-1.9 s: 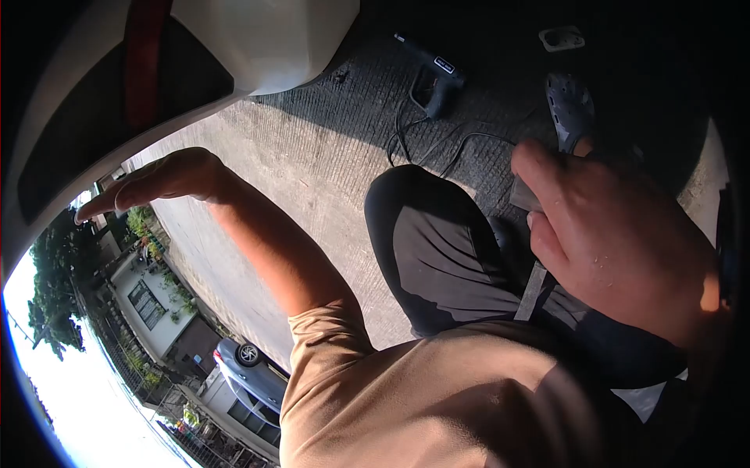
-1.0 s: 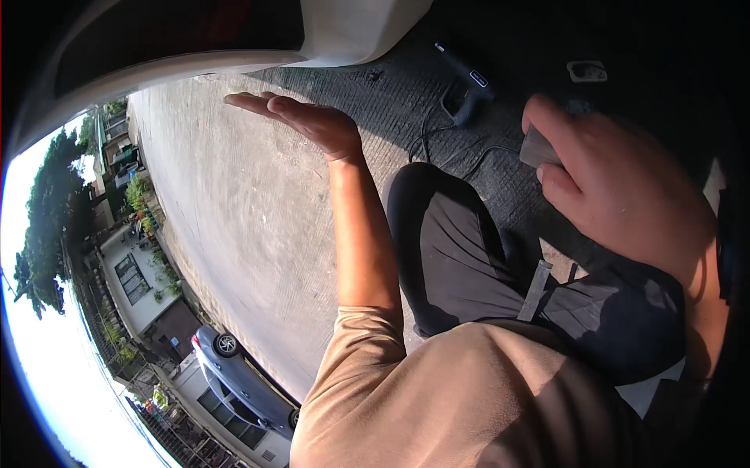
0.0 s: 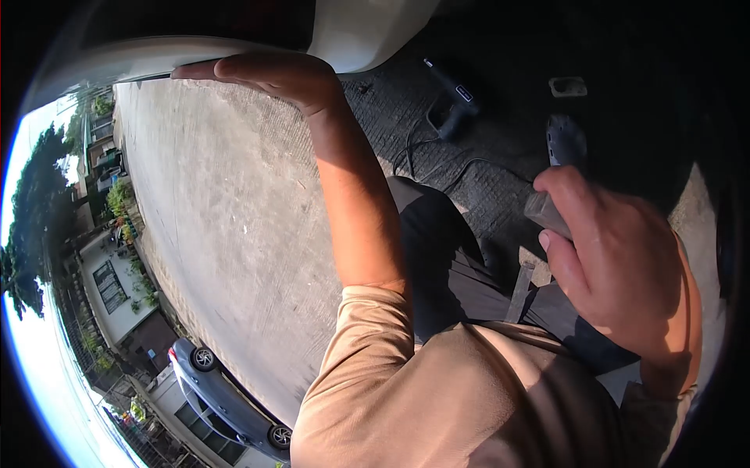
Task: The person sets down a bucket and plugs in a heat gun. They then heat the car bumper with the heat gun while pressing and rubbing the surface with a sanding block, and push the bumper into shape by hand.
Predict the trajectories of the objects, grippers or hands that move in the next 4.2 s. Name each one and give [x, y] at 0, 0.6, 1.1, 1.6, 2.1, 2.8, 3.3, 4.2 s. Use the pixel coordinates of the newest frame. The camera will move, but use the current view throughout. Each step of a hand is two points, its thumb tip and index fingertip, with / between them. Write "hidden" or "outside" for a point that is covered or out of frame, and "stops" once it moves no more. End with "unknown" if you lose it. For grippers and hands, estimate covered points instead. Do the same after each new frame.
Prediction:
grey rectangular sanding block: [546, 213] [397, 92] [325, 59] [328, 60] [309, 71] [317, 72] [362, 99] [394, 142]
left hand: [226, 72]/[185, 68] [395, 136]/[367, 116] [409, 159]/[383, 138] [396, 161]/[377, 140] [399, 149]/[388, 133] [379, 129]/[358, 112] [118, 61]/[74, 110] [302, 53]/[198, 76]
right hand: [563, 240]/[555, 191] [320, 52]/[325, 46] [258, 25]/[261, 46] [260, 24]/[262, 54] [231, 31]/[248, 54] [236, 30]/[260, 44] [359, 120]/[386, 74] [393, 168]/[414, 119]

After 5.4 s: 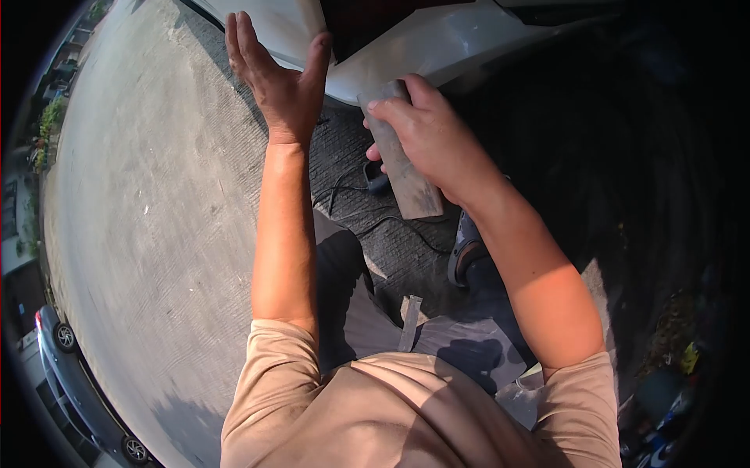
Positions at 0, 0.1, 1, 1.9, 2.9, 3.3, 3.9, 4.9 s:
grey rectangular sanding block: [401, 152] [393, 144] [364, 96] [361, 87] [350, 73] [361, 82] [473, 61] [525, 178]
left hand: [333, 44]/[245, 14] [323, 31]/[239, 1] [311, 119]/[343, 124] [364, 95]/[387, 115] [354, 87]/[379, 107] [362, 92]/[388, 115] [345, 147]/[347, 134] [343, 38]/outside
right hand: [371, 102]/[371, 96] [368, 91]/[366, 89] [345, 37]/[335, 51] [341, 29]/[334, 47] [335, 22]/[333, 35] [341, 23]/[340, 36] [465, 74]/[485, 62] [519, 178]/[524, 165]

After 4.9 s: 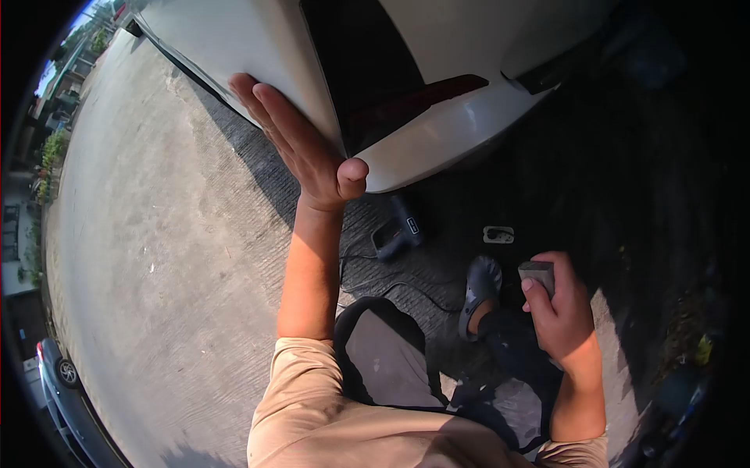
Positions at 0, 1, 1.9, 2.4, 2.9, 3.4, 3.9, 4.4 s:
grey rectangular sanding block: [537, 278] [522, 297] [497, 323] [499, 328] [501, 332] [503, 336] [498, 340] [508, 343]
left hand: [370, 175]/[255, 84] [343, 193]/[284, 132] [290, 160]/[252, 88] [368, 189]/[306, 144] [327, 194]/[292, 160] [314, 202]/[273, 171] [288, 109]/[262, 2] [378, 160]/[282, 102]
right hand: [531, 281]/[536, 264] [515, 306]/[524, 279] [497, 334]/[504, 309] [477, 351]/[485, 343] [489, 361]/[491, 345] [509, 344]/[508, 323] [507, 354]/[511, 338] [509, 356]/[508, 327]

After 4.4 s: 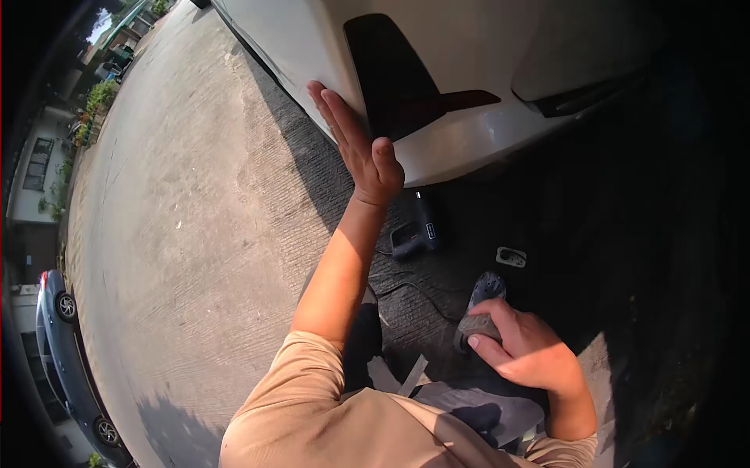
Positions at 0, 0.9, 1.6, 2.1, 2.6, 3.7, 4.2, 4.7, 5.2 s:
grey rectangular sanding block: [478, 328] [372, 325] [359, 298] [358, 314] [364, 320] [423, 311] [414, 316] [399, 327] [402, 402]
left hand: [385, 143]/[324, 91] [377, 183]/[346, 144] unknown
right hand: [477, 341]/[482, 313] [365, 341]/[368, 307] [367, 317]/[379, 294] [367, 333]/[376, 314] [372, 336]/[379, 317] [418, 319]/[429, 300] [408, 325]/[419, 304] [400, 340]/[406, 321] [410, 413]/[422, 404]

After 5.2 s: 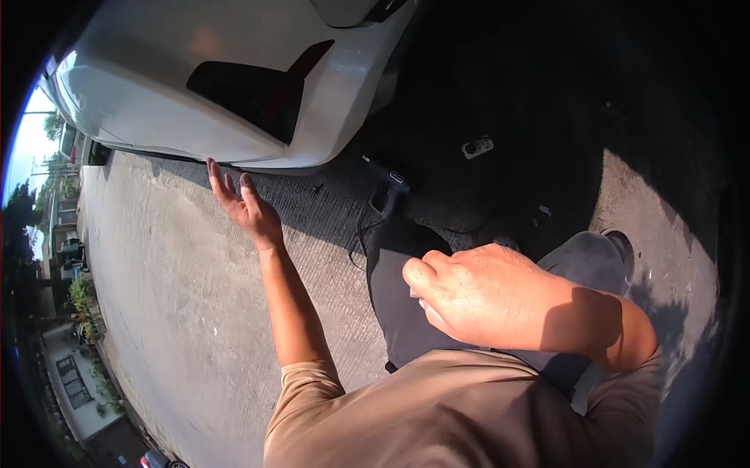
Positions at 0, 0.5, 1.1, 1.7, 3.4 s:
grey rectangular sanding block: [416, 291] hidden hidden hidden [438, 188]
left hand: [247, 175]/[214, 161] [277, 170]/[259, 156] [209, 150]/[215, 168] [216, 147]/[219, 162] [132, 124]/[125, 112]
right hand: [432, 298]/[436, 282] [440, 234]/[422, 220] [436, 202]/[418, 193] [434, 194]/[420, 187] [451, 191]/[446, 182]

